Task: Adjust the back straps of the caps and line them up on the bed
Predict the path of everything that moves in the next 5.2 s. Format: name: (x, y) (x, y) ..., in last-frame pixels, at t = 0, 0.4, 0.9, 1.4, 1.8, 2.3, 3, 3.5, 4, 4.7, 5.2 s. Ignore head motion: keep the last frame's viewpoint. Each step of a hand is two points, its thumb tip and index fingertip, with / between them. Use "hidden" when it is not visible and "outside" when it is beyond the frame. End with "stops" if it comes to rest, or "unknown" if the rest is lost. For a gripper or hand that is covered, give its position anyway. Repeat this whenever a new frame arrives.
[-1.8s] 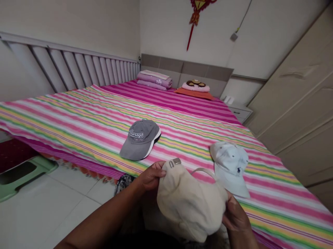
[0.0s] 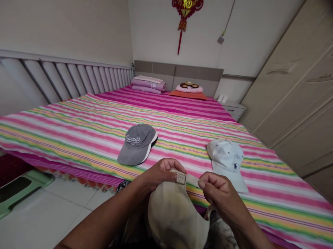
left hand: (182, 176)/(184, 172) (183, 176)/(184, 173) (185, 178)/(184, 174) (189, 188)/(188, 176) (190, 186)/(190, 177) (189, 184)/(188, 176) (186, 182)/(187, 176) (189, 189)/(190, 179) (189, 188)/(188, 179) (184, 184)/(183, 176) (185, 188)/(186, 179)
right hand: (198, 179)/(201, 191) (196, 181)/(203, 193) (193, 181)/(198, 190) (194, 179)/(199, 189) (194, 179)/(199, 188) (192, 179)/(196, 187) (191, 180)/(195, 186) (192, 183)/(197, 190) (191, 181)/(194, 186) (190, 182)/(191, 189) (188, 182)/(192, 189)

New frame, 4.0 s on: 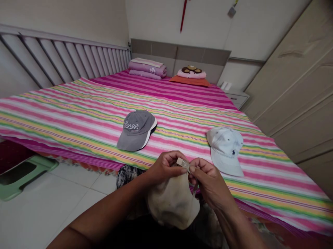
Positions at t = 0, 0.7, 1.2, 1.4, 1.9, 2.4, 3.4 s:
beige baseball cap: (173, 198) (171, 196) (177, 198) (177, 198) (178, 197) (179, 191) (183, 201)
left hand: (187, 171)/(186, 163) (182, 168)/(181, 161) (184, 171)/(184, 163) (182, 169)/(184, 162) (185, 171)/(185, 163) (181, 158)/(182, 152) (183, 160)/(183, 165)

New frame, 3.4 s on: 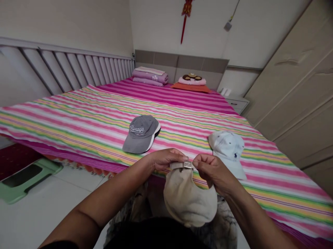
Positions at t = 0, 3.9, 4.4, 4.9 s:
beige baseball cap: (188, 197) (196, 173) (189, 173) (181, 171)
left hand: (188, 159)/(187, 165) (171, 158)/(179, 162) (170, 166)/(173, 160) (164, 167)/(166, 161)

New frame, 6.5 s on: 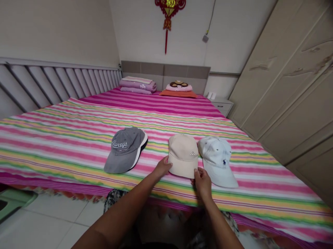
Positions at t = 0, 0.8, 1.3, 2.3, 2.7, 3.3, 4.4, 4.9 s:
grey Always baseball cap: (125, 149) (125, 149) (125, 149) (121, 148) (109, 148) (108, 148) (151, 191) (159, 207)
white CK baseball cap: (138, 153) (138, 153) (138, 153) (134, 152) (123, 151) (107, 149) stops
left hand: (173, 164)/(171, 156) (176, 169)/(171, 162) (173, 171)/(167, 162) (113, 163)/(112, 156) (102, 163)/(101, 157) (96, 170)/(95, 172) (136, 224)/(143, 204) (132, 178)/(149, 177)
right hand: (195, 169)/(195, 167) (189, 174)/(193, 170) (186, 179)/(194, 170) (186, 187)/(194, 176) (186, 187)/(193, 176) (186, 196)/(190, 185) (171, 166)/(161, 169) (173, 182)/(167, 182)

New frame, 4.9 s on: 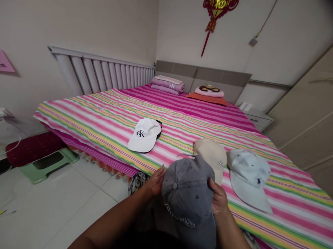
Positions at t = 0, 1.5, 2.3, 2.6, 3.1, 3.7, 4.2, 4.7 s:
grey Always baseball cap: (188, 197) (200, 226) (193, 225) (193, 226) (184, 224) (180, 219) stops
left hand: (164, 164)/(178, 169) (187, 181)/(187, 179) (193, 186)/(194, 185) (198, 189)/(197, 186) (194, 187)/(193, 184) (190, 185)/(190, 181) (189, 186)/(187, 182) (186, 187)/(185, 185)
right hand: (209, 179)/(200, 177) (244, 210)/(234, 209) (226, 198)/(216, 192) (221, 196)/(215, 197) (206, 190)/(205, 195) (195, 188)/(194, 194) (194, 185)/(192, 191) (193, 188)/(194, 185)

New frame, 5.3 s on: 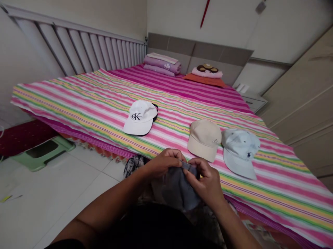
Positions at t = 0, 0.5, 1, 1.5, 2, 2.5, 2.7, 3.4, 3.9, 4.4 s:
left hand: (183, 165)/(179, 163) (174, 162)/(172, 160) (179, 164)/(181, 156) (188, 167)/(188, 164) (187, 166)/(188, 163) (190, 161)/(187, 160) (189, 158)/(184, 158) (188, 160)/(185, 160) (190, 164)/(189, 165) (184, 161)/(185, 161)
right hand: (186, 170)/(188, 165) (187, 172)/(188, 167) (189, 159)/(190, 161) (191, 157)/(191, 160) (193, 154)/(193, 158) (195, 158)/(198, 161) (193, 158)/(197, 161) (193, 160)/(195, 161) (192, 166)/(196, 170) (189, 168)/(189, 153)

